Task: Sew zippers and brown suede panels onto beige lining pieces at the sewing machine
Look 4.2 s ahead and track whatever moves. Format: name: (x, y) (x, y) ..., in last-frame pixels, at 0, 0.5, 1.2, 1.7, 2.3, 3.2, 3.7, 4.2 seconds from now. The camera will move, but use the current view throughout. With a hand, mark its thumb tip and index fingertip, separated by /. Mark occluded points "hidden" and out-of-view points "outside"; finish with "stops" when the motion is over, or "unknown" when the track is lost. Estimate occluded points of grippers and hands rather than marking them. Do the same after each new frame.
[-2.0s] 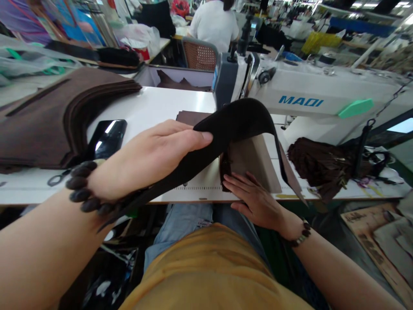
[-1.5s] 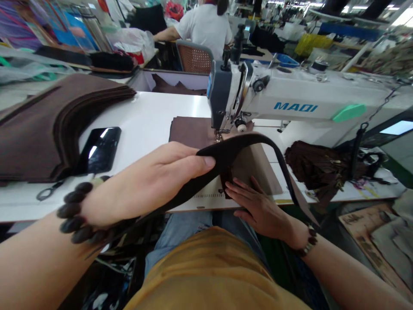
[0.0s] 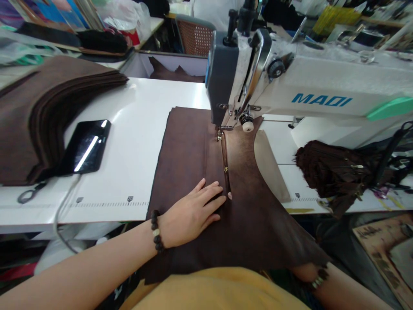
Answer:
brown suede panel: (216, 194) (216, 192) (212, 190) (213, 187) (211, 179) (206, 157) (206, 152) (208, 153)
beige lining piece: hidden hidden (266, 161) (265, 156) (264, 154) (261, 141) stops
brown zipper with brass pull: hidden hidden (224, 161) (224, 160) (224, 153) (222, 142) stops
left hand: (218, 215)/(227, 199) (224, 219)/(230, 199) (223, 220)/(228, 202) (226, 221)/(231, 202) (223, 206)/(228, 190) (217, 165)/(223, 160) (219, 165)/(223, 155) (220, 170)/(225, 155)

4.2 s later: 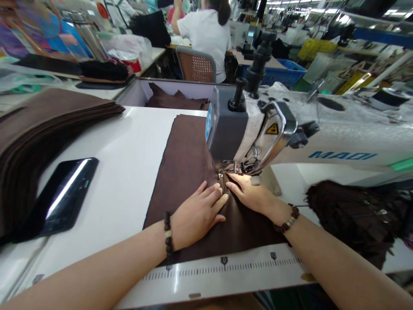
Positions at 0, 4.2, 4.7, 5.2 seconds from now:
brown suede panel: (210, 194) (274, 187) (274, 190) (276, 186)
beige lining piece: (270, 181) (266, 234) (275, 244) (260, 252)
left hand: (225, 218)/(230, 198) (213, 191)/(216, 191) (210, 191)/(216, 191) (218, 184)/(220, 181)

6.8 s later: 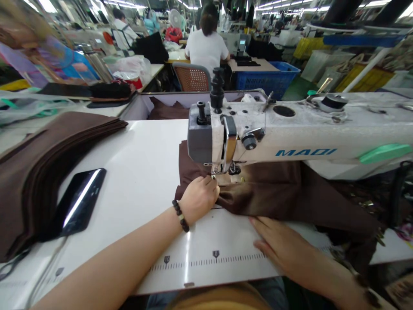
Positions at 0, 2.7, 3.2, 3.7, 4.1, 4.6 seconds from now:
brown suede panel: (265, 191) (245, 192) (246, 193) (243, 193) (245, 188) (248, 188)
left hand: (218, 192)/(215, 195) (219, 200)/(212, 181) (219, 200)/(213, 183) (219, 201)/(211, 184) (220, 200)/(213, 181) (220, 200)/(214, 180)

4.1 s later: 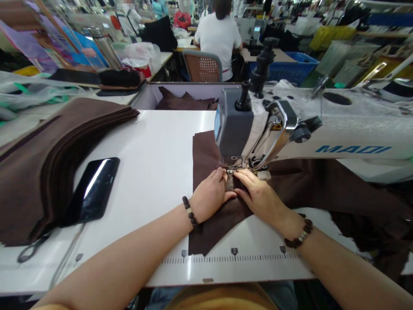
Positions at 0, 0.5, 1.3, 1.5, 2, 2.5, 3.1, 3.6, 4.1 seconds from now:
brown suede panel: (265, 185) (268, 186) (265, 184) (265, 185) (268, 220) (249, 228) (246, 222) (250, 236) (263, 277)
brown zipper with brass pull: (271, 172) (274, 174) (274, 172) (274, 172) (244, 189) (236, 213) (235, 210) (238, 220) (243, 242)
left hand: (236, 196)/(228, 176) (235, 196)/(229, 175) (235, 192)/(226, 178) (235, 191)/(225, 176) (222, 184)/(221, 178) (232, 206)/(233, 185) (230, 201)/(233, 183) (207, 301)/(229, 260) outside/(251, 299)
right hand: (240, 186)/(232, 174) (239, 187)/(232, 174) (237, 183)/(233, 172) (236, 182)/(232, 171) (252, 202)/(244, 196) (240, 206)/(233, 187) (239, 202)/(234, 185) (251, 212)/(250, 219) outside/(255, 289)

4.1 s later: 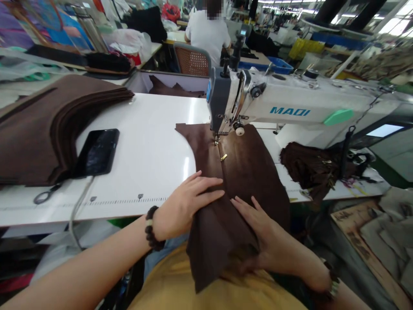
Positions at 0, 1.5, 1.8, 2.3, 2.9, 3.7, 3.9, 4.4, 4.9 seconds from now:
brown suede panel: (236, 189) (229, 184) (230, 186) (230, 187) (228, 180) (223, 170) (222, 170) (224, 171) (223, 160)
brown zipper with brass pull: (224, 172) (224, 173) (224, 169) (224, 170) (223, 167) (220, 152) (220, 152) (221, 154) (220, 147)
left hand: (210, 203)/(228, 196) (201, 180)/(201, 187) (217, 181)/(216, 162) (222, 197)/(222, 172) (222, 194)/(223, 173) (217, 171)/(220, 157) (217, 179)/(218, 165) (219, 187)/(223, 174) (217, 175)/(221, 165)
right hand: (238, 259)/(231, 202) (251, 227)/(231, 212) (248, 246)/(235, 216) (229, 170)/(222, 162) (227, 168)/(222, 158) (222, 150)/(220, 141) (225, 171)/(221, 156) (228, 175)/(222, 162) (226, 163)/(221, 152)

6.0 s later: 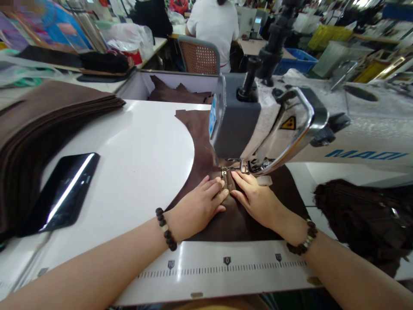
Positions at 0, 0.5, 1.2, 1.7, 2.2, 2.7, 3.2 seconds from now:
brown suede panel: (231, 183) (230, 177) (231, 177) (246, 203) (239, 205) (240, 207) (240, 203)
brown zipper with brass pull: (229, 177) (229, 171) (230, 171) (250, 179) (253, 175) stops
left hand: (225, 208)/(230, 192) (225, 195)/(228, 181) (222, 193)/(227, 180) (228, 196)/(222, 184) (230, 207)/(222, 181) (230, 203)/(222, 180) (230, 198)/(221, 176)
right hand: (233, 190)/(230, 173) (231, 179)/(230, 177) (244, 174)/(241, 173) (238, 221)/(235, 208) (233, 192)/(229, 175) (232, 190)/(228, 173) (230, 186)/(227, 172)

